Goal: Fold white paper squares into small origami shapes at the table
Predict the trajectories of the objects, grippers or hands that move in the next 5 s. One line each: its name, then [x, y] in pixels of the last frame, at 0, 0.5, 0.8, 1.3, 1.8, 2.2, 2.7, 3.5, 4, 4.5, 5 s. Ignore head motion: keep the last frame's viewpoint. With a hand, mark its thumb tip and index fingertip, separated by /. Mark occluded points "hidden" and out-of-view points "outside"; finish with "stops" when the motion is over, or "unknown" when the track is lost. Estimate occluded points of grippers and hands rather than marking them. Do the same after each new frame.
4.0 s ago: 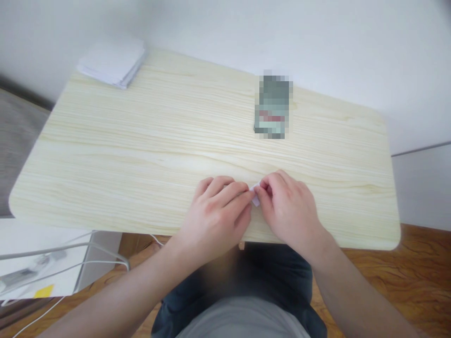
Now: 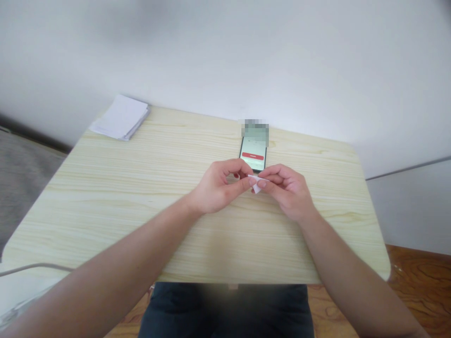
small folded white paper: [256, 183] [259, 186] [260, 185] [258, 185] [257, 184] [258, 183] [258, 181] [261, 173] [258, 172] [262, 179] [260, 185]
left hand: [259, 182]/[255, 184] [257, 185]/[257, 184] [256, 181]/[256, 185] [253, 180]/[253, 185] [254, 182]/[254, 185] [253, 178]/[250, 184] [253, 177]/[251, 183] [252, 171]/[248, 178] [250, 170]/[247, 176] [259, 179]/[256, 181] [255, 179]/[252, 184]
right hand: [261, 184]/[261, 178] [263, 184]/[260, 179] [262, 184]/[262, 180] [259, 184]/[262, 181] [258, 185]/[258, 182] [259, 185]/[259, 183] [263, 181]/[263, 182] [265, 179]/[262, 168] [265, 180]/[261, 168] [257, 184]/[257, 180] [261, 179]/[260, 181]

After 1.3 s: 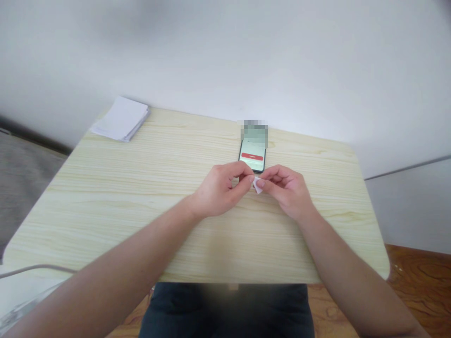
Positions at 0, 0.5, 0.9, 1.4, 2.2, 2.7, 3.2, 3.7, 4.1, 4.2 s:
small folded white paper: [258, 185] [257, 184] [257, 183] [258, 181] [261, 174] [257, 173] [262, 179] [260, 185] stops
left hand: [253, 180]/[252, 185] [253, 182]/[253, 185] [253, 178]/[250, 184] [252, 177]/[251, 183] [252, 171]/[248, 178] [250, 170]/[246, 176] [258, 179]/[255, 181] [255, 179]/[252, 184] [253, 183]/[250, 186] [253, 183]/[250, 187]
right hand: [258, 184]/[262, 181] [257, 185]/[257, 182] [259, 185]/[259, 183] [263, 181]/[262, 182] [264, 179]/[262, 168] [264, 180]/[260, 169] [257, 184]/[256, 180] stops

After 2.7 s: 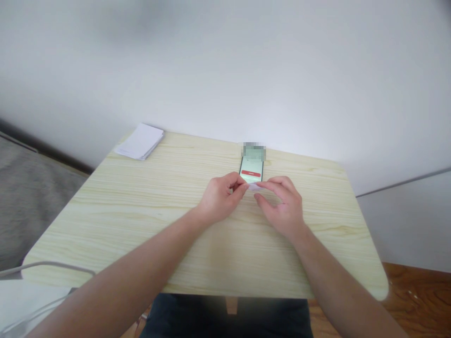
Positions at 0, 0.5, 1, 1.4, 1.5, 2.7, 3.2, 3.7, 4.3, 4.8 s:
small folded white paper: [254, 188] [258, 193] [257, 198] [257, 199] [257, 199] [254, 201] [257, 197] [258, 196] [260, 195] [257, 193]
left hand: [248, 186]/[245, 191] [255, 193]/[253, 195] [252, 193]/[250, 198] [251, 197]/[248, 200] [251, 197]/[248, 200] [258, 198]/[254, 200] [254, 199]/[254, 190] [253, 202]/[254, 196] [255, 193]/[251, 194] [252, 192]/[248, 192]
right hand: [261, 194]/[257, 184] [254, 197]/[254, 194] [257, 193]/[257, 195] [254, 195]/[255, 197] [254, 196]/[255, 197] [254, 201]/[253, 204] [257, 195]/[257, 204] [259, 193]/[258, 202] [261, 191]/[255, 199] [256, 195]/[256, 200]

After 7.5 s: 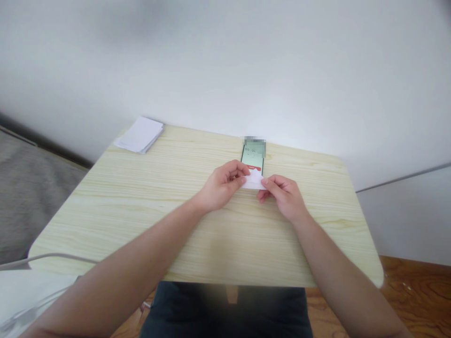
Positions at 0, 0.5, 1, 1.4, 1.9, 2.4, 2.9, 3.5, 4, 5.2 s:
small folded white paper: [254, 180] [254, 181] [255, 185] [257, 187] [258, 188] [260, 188] [260, 188] [259, 188] [256, 189] [256, 183]
left hand: [249, 179]/[249, 176] [248, 180]/[250, 177] [251, 187]/[251, 182] [254, 189]/[254, 185] [255, 189]/[253, 186] [256, 185]/[254, 193] [255, 186]/[253, 194] [257, 187]/[255, 193] [252, 188]/[253, 182] [251, 183]/[249, 185]
right hand: [263, 180]/[263, 192] [262, 181]/[261, 192] [259, 185]/[261, 196] [258, 187]/[258, 195] [258, 190]/[257, 196] [259, 190]/[258, 194] [258, 189]/[257, 194] [256, 189]/[257, 193] [260, 187]/[257, 181] [260, 185]/[259, 182]

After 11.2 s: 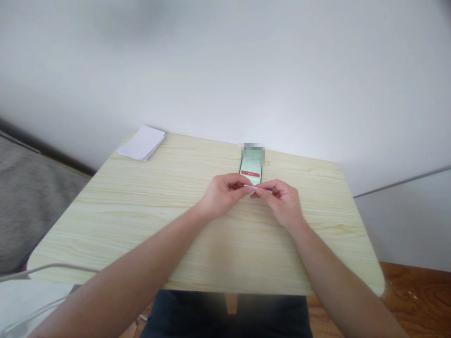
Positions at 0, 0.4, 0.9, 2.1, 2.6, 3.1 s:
left hand: [256, 189]/[253, 189] [256, 190]/[253, 190] [256, 190]/[254, 191] [250, 184]/[248, 186] [247, 181]/[245, 183] [246, 181]/[243, 185]

